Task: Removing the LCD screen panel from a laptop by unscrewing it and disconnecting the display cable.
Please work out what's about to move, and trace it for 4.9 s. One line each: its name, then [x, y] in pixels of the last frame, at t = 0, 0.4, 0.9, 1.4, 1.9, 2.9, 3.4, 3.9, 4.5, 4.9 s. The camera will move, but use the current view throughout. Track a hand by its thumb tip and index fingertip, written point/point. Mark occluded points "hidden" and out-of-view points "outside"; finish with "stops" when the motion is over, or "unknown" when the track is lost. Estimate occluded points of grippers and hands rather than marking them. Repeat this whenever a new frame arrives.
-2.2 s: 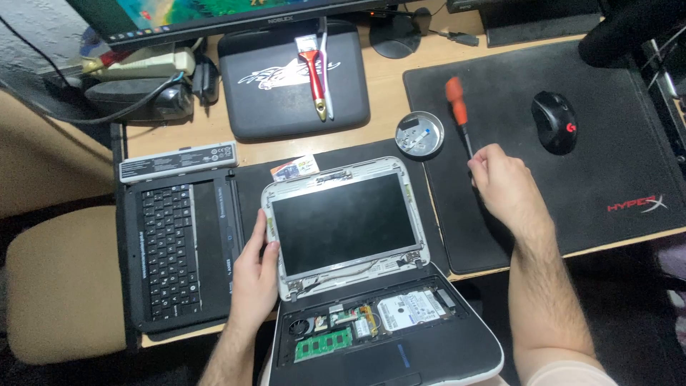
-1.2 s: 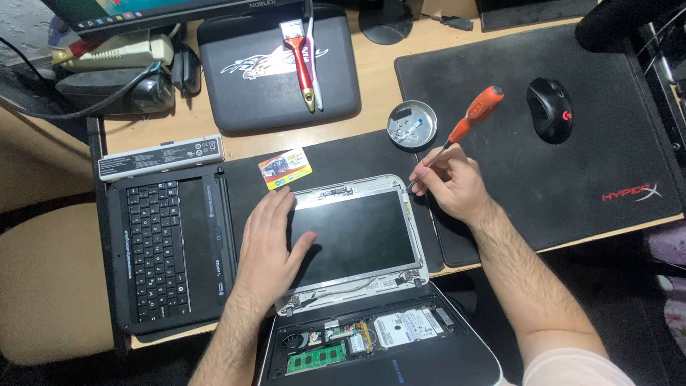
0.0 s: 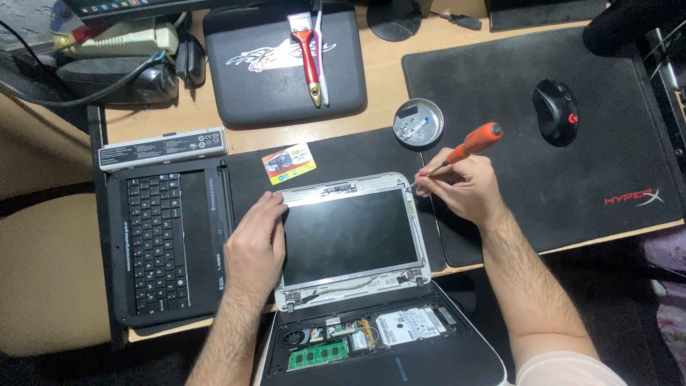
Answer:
orange-handled screwdriver: [461, 153] [454, 139] [449, 125] [476, 117] [518, 73] [498, 82] [257, 137] [253, 154] [245, 179] [247, 165]
left hand: [278, 219]/[288, 206] [278, 218]/[288, 206] [279, 218]/[288, 206] [278, 218]/[288, 206] [278, 217]/[288, 205] [275, 217]/[286, 203] [263, 220]/[260, 198] [262, 223]/[258, 196] [261, 225]/[260, 202] [263, 224]/[264, 211]
right hand: [418, 176]/[419, 172] [419, 174]/[411, 168] [423, 164]/[410, 163] [435, 150]/[418, 148] [464, 94]/[440, 108] [449, 110]/[434, 125] [295, 185]/[287, 174] [258, 195]/[251, 194] [255, 204]/[244, 207] [252, 206]/[251, 196]

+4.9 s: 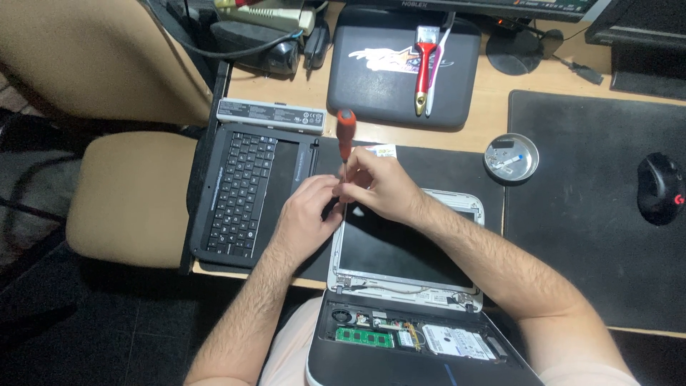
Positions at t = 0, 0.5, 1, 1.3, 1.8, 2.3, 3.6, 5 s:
orange-handled screwdriver: [345, 149] [348, 144] [348, 144] [355, 136] [356, 144] [370, 141] [637, 105] [583, 294]
right hand: [337, 187]/[339, 178] [343, 180]/[335, 178] [343, 179]/[328, 167] [349, 176]/[329, 165] [349, 178]/[333, 160] [350, 178]/[334, 164] [537, 138]/[536, 132] [515, 284]/[499, 288]

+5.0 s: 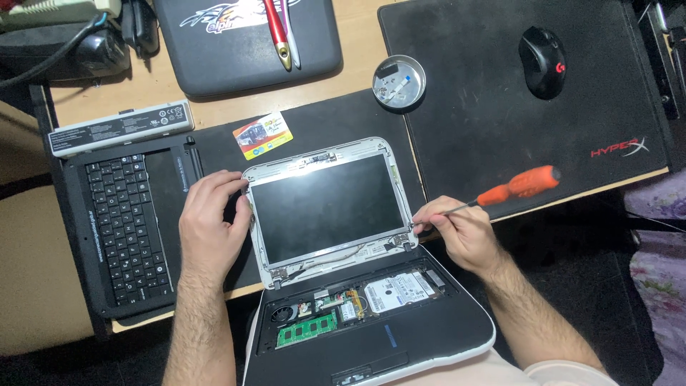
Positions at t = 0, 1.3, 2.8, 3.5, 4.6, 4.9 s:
orange-handled screwdriver: [490, 198] [481, 224] [469, 188] [484, 164] [473, 194] [470, 215]
right hand: [431, 212]/[421, 221] [419, 228]/[421, 223] [421, 217]/[413, 206] [427, 202]/[419, 209] [428, 223]/[415, 198] [414, 225]/[427, 220]

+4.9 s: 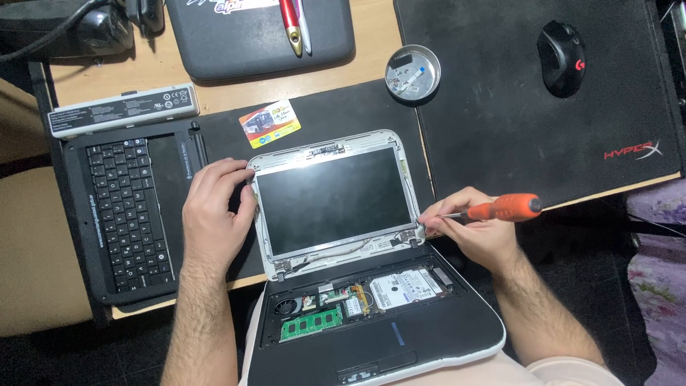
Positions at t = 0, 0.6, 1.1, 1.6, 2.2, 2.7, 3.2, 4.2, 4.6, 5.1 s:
orange-handled screwdriver: [481, 212] [503, 191] [497, 197] [489, 187] [513, 188] [512, 185] [513, 190] [488, 213] [483, 216] [501, 182]
left hand: [245, 185]/[252, 172] [245, 185]/[252, 173] [245, 185]/[252, 172] [245, 185]/[252, 172] [246, 186]/[252, 174] [307, 204]/[315, 188] [395, 238]/[407, 227] stops
right hand: [423, 220]/[437, 215] [446, 200]/[431, 204] [431, 212]/[440, 210] [440, 209]/[426, 202] [446, 208]/[427, 192] [449, 205]/[436, 205] [448, 204]/[438, 205] [432, 219]/[431, 218] [424, 223]/[432, 216] [445, 207]/[434, 204]

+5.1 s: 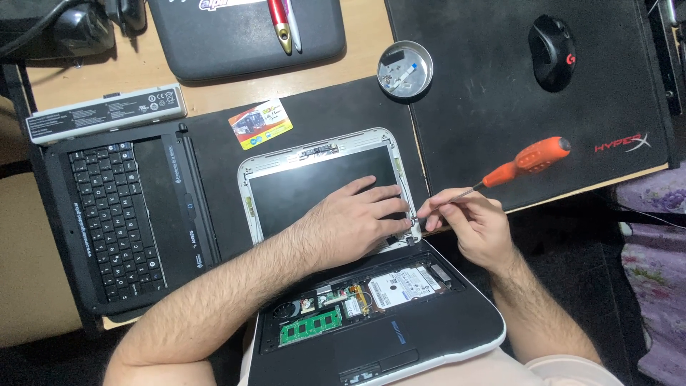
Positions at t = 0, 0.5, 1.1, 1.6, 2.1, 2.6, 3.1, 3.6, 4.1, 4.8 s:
orange-handled screwdriver: [495, 177] [495, 185] [532, 119] outside outside [515, 17] [386, 59] [346, 150] [274, 215] [270, 245]
left hand: [390, 234]/[404, 226] [388, 234]/[404, 226] [378, 245]/[401, 227] [270, 224]/[273, 215] [241, 225]/[245, 216] [236, 219]/[242, 208] [233, 235]/[223, 218] [238, 233]/[227, 214] [257, 256]/[250, 214] [225, 247]/[235, 226]
right hand: [440, 204]/[428, 200] [440, 205]/[428, 204] [464, 150]/[457, 147] [432, 30]/[421, 43] [460, 21]/[442, 38] [416, 70]/[401, 80] [348, 141]/[342, 126] [303, 206]/[294, 216] [266, 254]/[258, 256] [266, 268]/[258, 269]

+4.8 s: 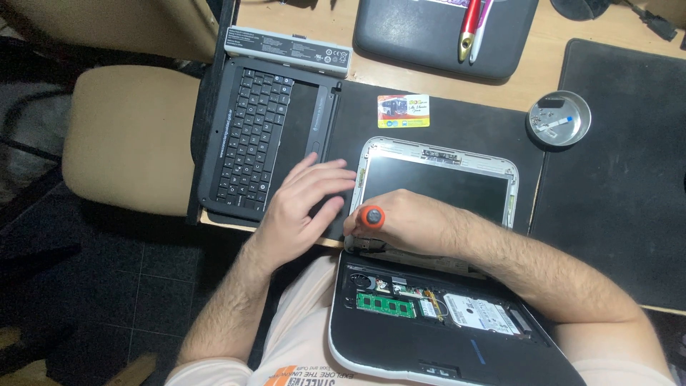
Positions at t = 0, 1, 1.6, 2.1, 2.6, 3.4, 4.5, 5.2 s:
orange-handled screwdriver: [370, 218] [345, 232] [344, 217] [359, 225] [351, 221] [421, 173] outside outside
left hand: [342, 201]/[358, 187] [365, 242]/[375, 216] [367, 239]/[368, 225] [368, 231]/[350, 231] [371, 232]/[359, 229] [347, 214]/[351, 214] [383, 184]/[379, 170] [389, 186]/[382, 173]
right hand: [358, 236]/[351, 234] [359, 240]/[357, 241] [351, 233]/[351, 236] [353, 236]/[349, 231] [353, 239]/[339, 225] [383, 213]/[370, 210] [674, 90]/[672, 98] [626, 97]/[594, 104]

